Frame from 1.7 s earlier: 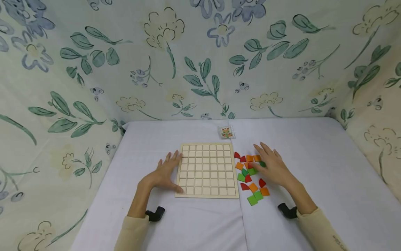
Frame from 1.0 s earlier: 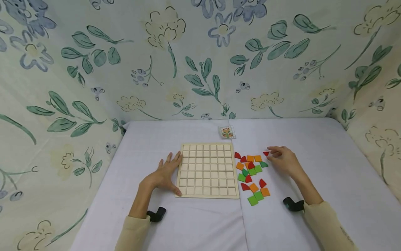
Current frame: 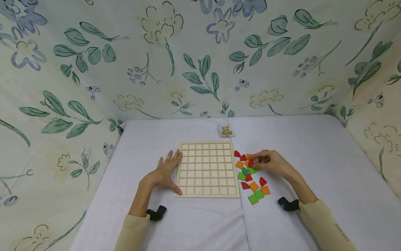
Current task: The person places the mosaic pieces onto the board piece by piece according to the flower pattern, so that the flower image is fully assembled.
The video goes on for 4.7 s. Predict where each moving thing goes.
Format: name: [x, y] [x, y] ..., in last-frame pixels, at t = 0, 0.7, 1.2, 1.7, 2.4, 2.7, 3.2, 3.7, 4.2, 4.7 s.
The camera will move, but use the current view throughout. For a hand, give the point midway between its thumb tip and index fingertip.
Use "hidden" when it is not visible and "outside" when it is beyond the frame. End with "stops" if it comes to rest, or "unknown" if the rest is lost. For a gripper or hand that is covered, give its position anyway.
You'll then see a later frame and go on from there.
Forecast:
red quarter-circle tile: [251, 164] [249, 163] [238, 157] [218, 152] [213, 153] stops
right hand: [255, 162] [254, 163] [243, 158] [222, 153] [218, 153] [218, 152] [217, 153] [218, 152] [244, 147] [272, 151]

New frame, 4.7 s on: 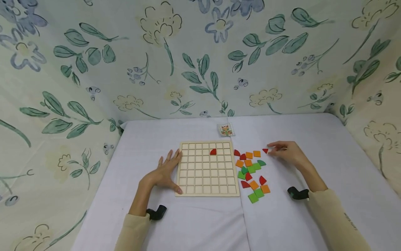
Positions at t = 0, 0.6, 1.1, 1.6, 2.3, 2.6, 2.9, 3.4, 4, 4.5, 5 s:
red triangle tile: [265, 151] [265, 150] [265, 150] [254, 146] [250, 147] [249, 147] [243, 146] [222, 147] [205, 151] stops
right hand: [272, 149] [269, 152] [268, 152] [259, 146] [255, 146] [254, 146] [247, 145] [226, 145] [210, 150] stops

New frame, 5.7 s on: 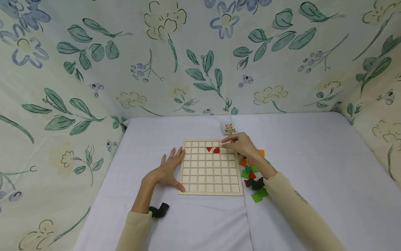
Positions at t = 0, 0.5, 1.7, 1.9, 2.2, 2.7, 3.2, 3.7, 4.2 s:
right hand: [226, 145] [257, 148] [243, 151] [243, 151] [245, 151] [245, 150] [246, 151] [244, 151] [242, 149]

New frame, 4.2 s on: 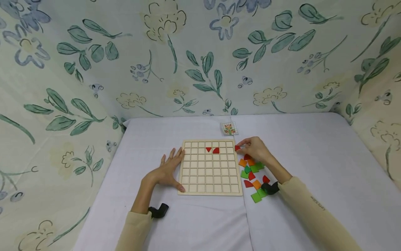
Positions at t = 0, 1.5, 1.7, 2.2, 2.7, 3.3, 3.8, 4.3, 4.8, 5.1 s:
red quarter-circle tile: [237, 148] [201, 151] stops
right hand: [241, 149] [204, 152] [204, 152] [204, 152] [208, 150] [254, 149] [267, 154] stops

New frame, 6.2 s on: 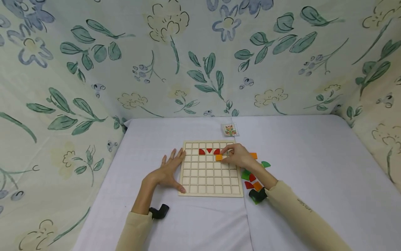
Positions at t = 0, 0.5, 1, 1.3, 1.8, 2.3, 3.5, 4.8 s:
orange square tile: [254, 155] [254, 155] [254, 155] [254, 155] [254, 155] [254, 155] [254, 155] [213, 158]
right hand: [224, 159] [223, 159] [222, 159] [222, 159] [223, 158] [254, 153] [261, 155] [217, 159]

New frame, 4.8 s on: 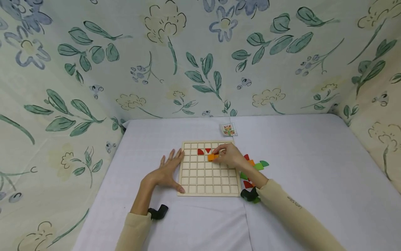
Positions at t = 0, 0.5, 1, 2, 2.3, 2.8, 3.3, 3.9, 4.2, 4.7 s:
right hand: [216, 159] [214, 158] [212, 159] [248, 154] [256, 156] [255, 161] [255, 160] [257, 158] stops

